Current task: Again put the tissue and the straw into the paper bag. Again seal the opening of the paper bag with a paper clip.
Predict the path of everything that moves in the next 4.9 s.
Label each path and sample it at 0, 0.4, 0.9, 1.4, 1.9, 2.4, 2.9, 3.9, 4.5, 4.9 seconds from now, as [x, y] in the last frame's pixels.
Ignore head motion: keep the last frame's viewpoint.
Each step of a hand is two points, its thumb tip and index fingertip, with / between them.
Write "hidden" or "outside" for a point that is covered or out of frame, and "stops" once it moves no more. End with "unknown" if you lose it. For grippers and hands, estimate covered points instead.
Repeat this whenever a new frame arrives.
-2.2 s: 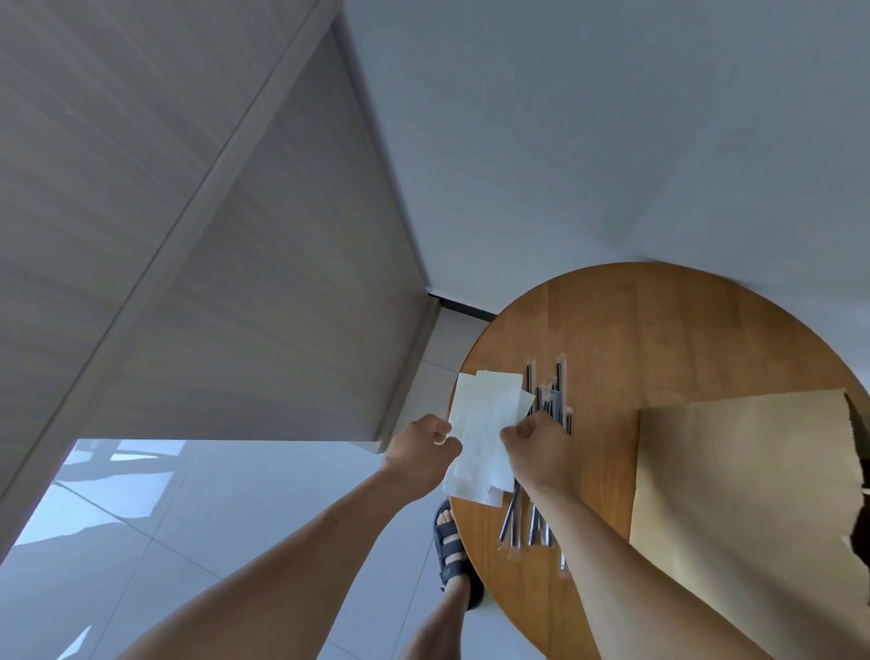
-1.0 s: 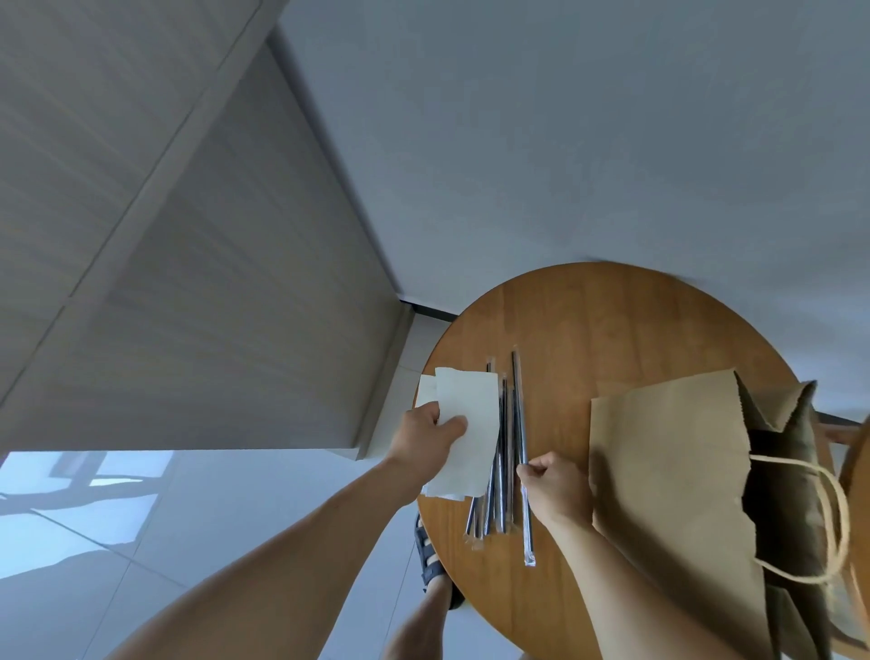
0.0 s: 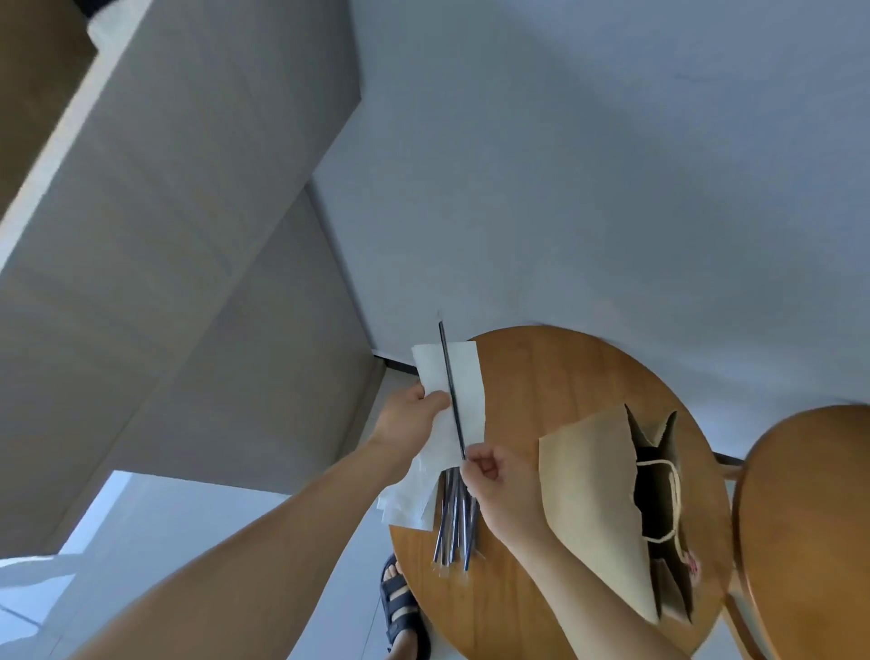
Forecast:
brown paper bag: [618, 506] [618, 506] [618, 506] [614, 519] [641, 520] [636, 506] [619, 519] [629, 504] [619, 477] [634, 468]
white tissue: [451, 404] [492, 395] [643, 364] [677, 388] [621, 484] [590, 505] [621, 528] hidden hidden hidden
wrapped black straw: [453, 395] [487, 378] [643, 355] [679, 385] [616, 473] [593, 505] [625, 516] hidden hidden hidden
left hand: [449, 398]/[452, 407] [492, 380]/[496, 376] [606, 357]/[610, 348] [665, 527]/[618, 516] [600, 496]/[601, 516] [581, 498]/[578, 516] [584, 494]/[575, 502] [623, 494]/[615, 514] [611, 451]/[608, 449] [618, 434]/[617, 454]
right hand: [463, 466]/[457, 462] [503, 406]/[522, 378] [631, 372]/[641, 371] [679, 400]/[671, 388] [628, 497]/[625, 497] [596, 498]/[598, 501] [612, 471]/[617, 441] [683, 493]/[672, 459] [675, 448]/[675, 454] [738, 426]/[736, 406]

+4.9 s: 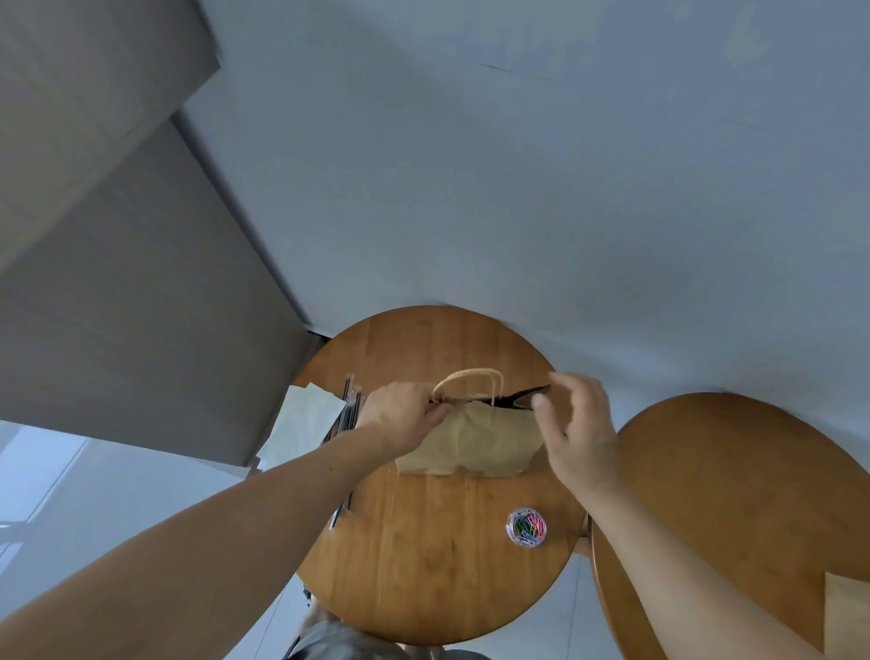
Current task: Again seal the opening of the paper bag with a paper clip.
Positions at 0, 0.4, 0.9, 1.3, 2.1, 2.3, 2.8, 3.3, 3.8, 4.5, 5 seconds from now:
brown paper bag: [473, 435] [491, 434] [489, 434] [489, 435] [486, 435] [487, 436] [461, 448] [466, 451] [468, 450] [471, 454] [467, 446]
small paper clip: hidden hidden hidden hidden hidden [506, 493] [463, 413] [452, 409] [455, 407] [460, 415] [464, 414]
left hand: [446, 402]/[438, 419] [452, 405]/[437, 424] [446, 412]/[430, 429] [448, 408]/[439, 416] [448, 408]/[440, 422] [449, 408]/[441, 424] [445, 422]/[445, 430] [450, 416]/[452, 416] [450, 411]/[453, 414] [448, 415]/[451, 421] [435, 436]/[432, 397]
right hand: [540, 396]/[547, 379] [543, 511]/[538, 520] [524, 531]/[524, 527] [528, 517]/[528, 527] [521, 516]/[530, 520] [502, 496]/[507, 497] [475, 423]/[466, 411] [467, 403]/[461, 394] [461, 400]/[452, 392] [465, 415]/[473, 416] [487, 409]/[493, 388]

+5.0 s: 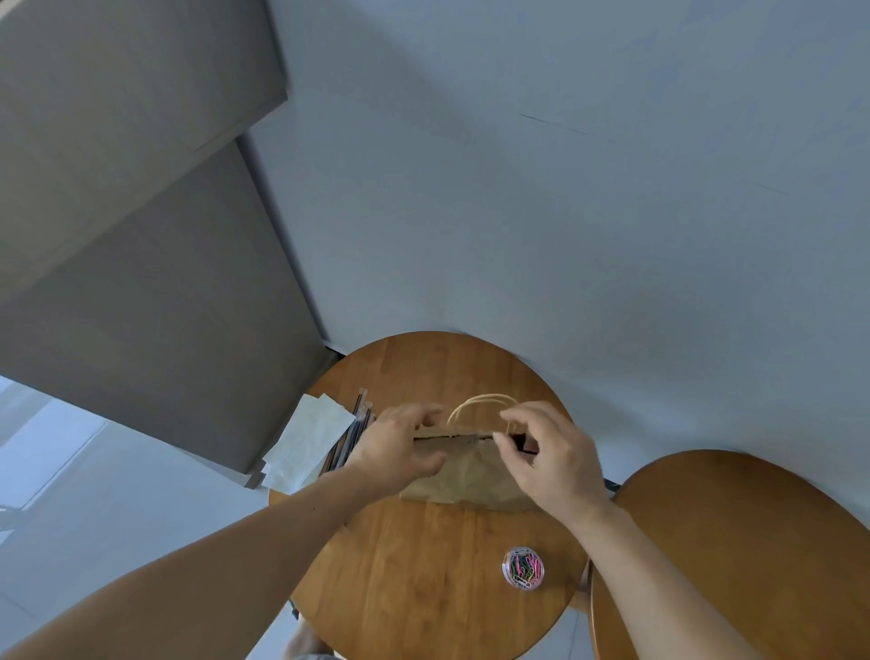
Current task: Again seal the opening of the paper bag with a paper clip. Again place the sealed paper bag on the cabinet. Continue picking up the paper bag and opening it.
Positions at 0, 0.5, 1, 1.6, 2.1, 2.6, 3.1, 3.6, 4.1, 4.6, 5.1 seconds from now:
brown paper bag: [472, 469] [481, 469] [444, 451] outside hidden outside outside outside outside outside outside
small paper clip: [472, 438] [475, 438] [440, 396] outside hidden outside outside outside outside hidden hidden
left hand: [442, 455]/[443, 417] [413, 457]/[415, 464] [369, 416]/[376, 425] outside unknown
right hand: [497, 431]/[504, 412] [542, 465]/[550, 433] [531, 418]/[529, 418] [192, 130]/[210, 125] unknown

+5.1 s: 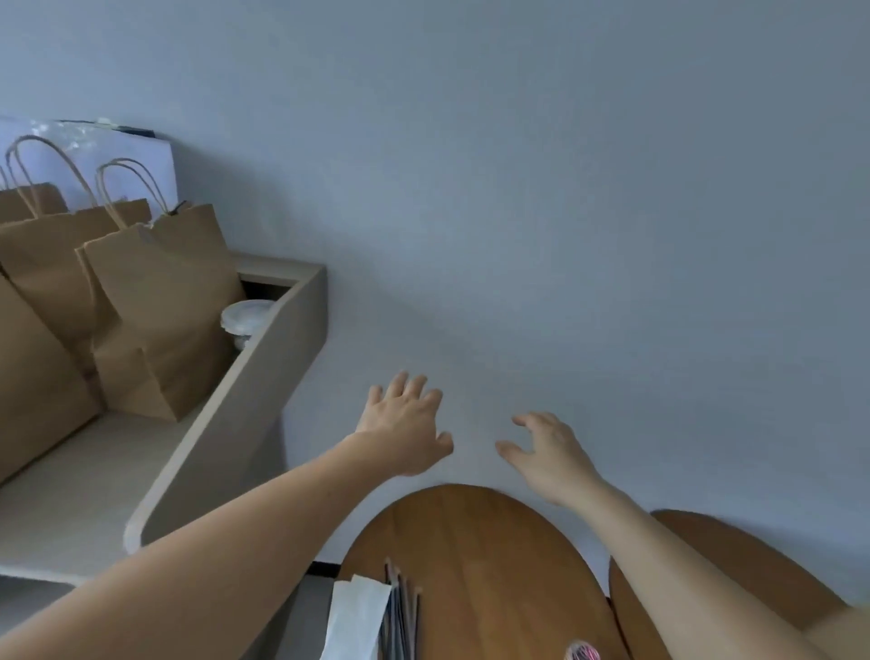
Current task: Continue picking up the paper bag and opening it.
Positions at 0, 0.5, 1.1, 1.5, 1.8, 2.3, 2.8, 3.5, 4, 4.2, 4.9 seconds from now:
brown paper bag: [840, 634] [840, 634] outside outside outside [607, 553] [506, 595] [509, 585] [505, 578] [514, 583] [503, 592]
left hand: [450, 429]/[436, 384] [651, 506]/[631, 467] [862, 588]/[836, 542] [861, 607]/[828, 566] [822, 590]/[789, 551] [588, 533]/[563, 504] [508, 585]/[486, 561] [518, 584]/[494, 576] [439, 566]/[435, 566] [479, 571]/[463, 568] [457, 501]/[441, 467]
right hand: [496, 437]/[513, 414] [718, 536]/[723, 516] outside outside outside [644, 534]/[656, 544] [524, 595]/[534, 606] [535, 590]/[536, 585] [566, 571]/[569, 576] [542, 573]/[548, 571] [506, 485]/[502, 469]

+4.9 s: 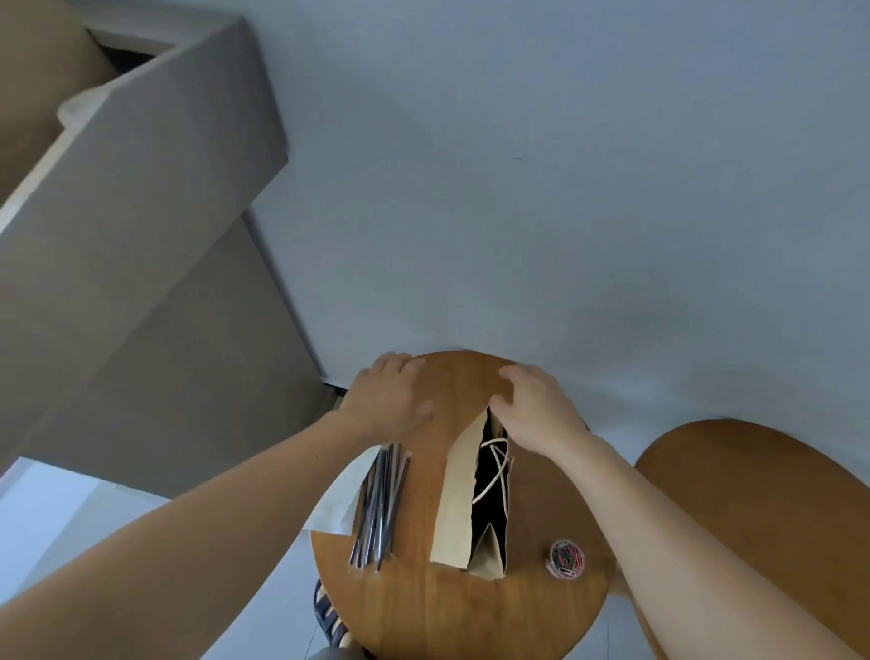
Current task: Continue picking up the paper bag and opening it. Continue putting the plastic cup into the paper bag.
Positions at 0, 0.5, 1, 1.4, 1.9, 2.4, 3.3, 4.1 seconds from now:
clear lidded plastic cup: [82, 106] [82, 106] [70, 109] [61, 111] [73, 114] outside [505, 375] [513, 399]
left hand: [428, 400]/[421, 353] [339, 366]/[329, 326] [136, 56]/outside outside outside outside [484, 497]/[452, 464] [451, 495]/[448, 508]
right hand: [497, 393]/[501, 366] [383, 359]/[390, 344] [238, 71]/[262, 39] [27, 109]/[71, 87] [31, 133]/[59, 60] outside [490, 386]/[522, 323] [498, 412]/[533, 348]

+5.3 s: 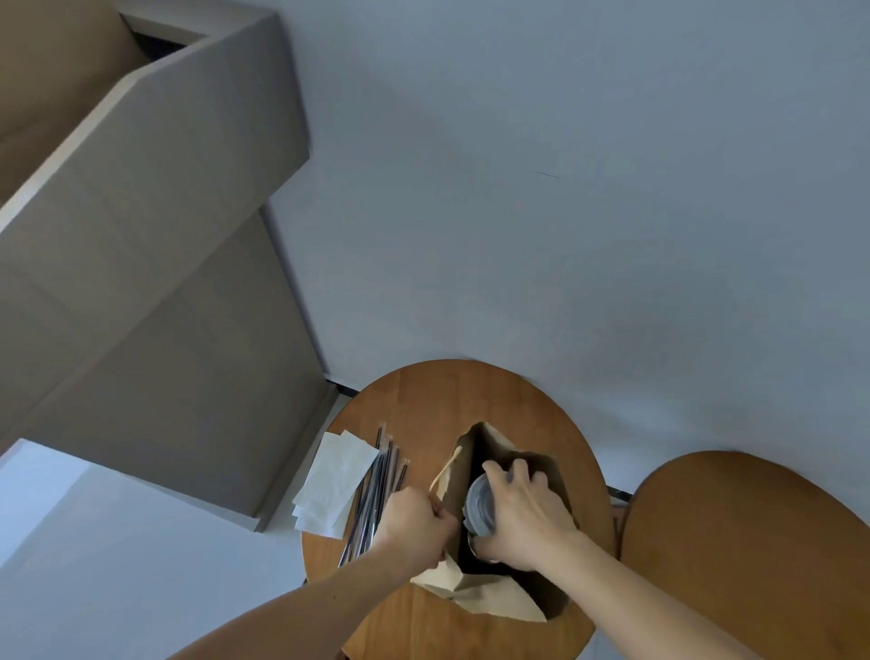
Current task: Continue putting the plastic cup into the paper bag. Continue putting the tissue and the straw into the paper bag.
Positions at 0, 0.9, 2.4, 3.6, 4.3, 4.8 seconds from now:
brown paper bag: [496, 528] [474, 513] [448, 501] stops
clear lidded plastic cup: [483, 508] [442, 526] hidden hidden hidden hidden
white tissue: [337, 480] [337, 480] [338, 473] [330, 480] [325, 485] [351, 425]
wrapped black straw: hidden hidden [383, 460] [383, 460] [382, 504] [347, 423]
left hand: [440, 516]/[442, 532] [404, 504]/[405, 506] [320, 457]/[323, 445] [323, 458]/[327, 461] [320, 461]/[322, 466] [346, 412]/[339, 422]
right hand: [471, 538]/[485, 460] [443, 542]/[446, 486] [348, 476]/[355, 492] [359, 471]/[357, 474] [380, 507]/[387, 512] [346, 438]/[347, 442]

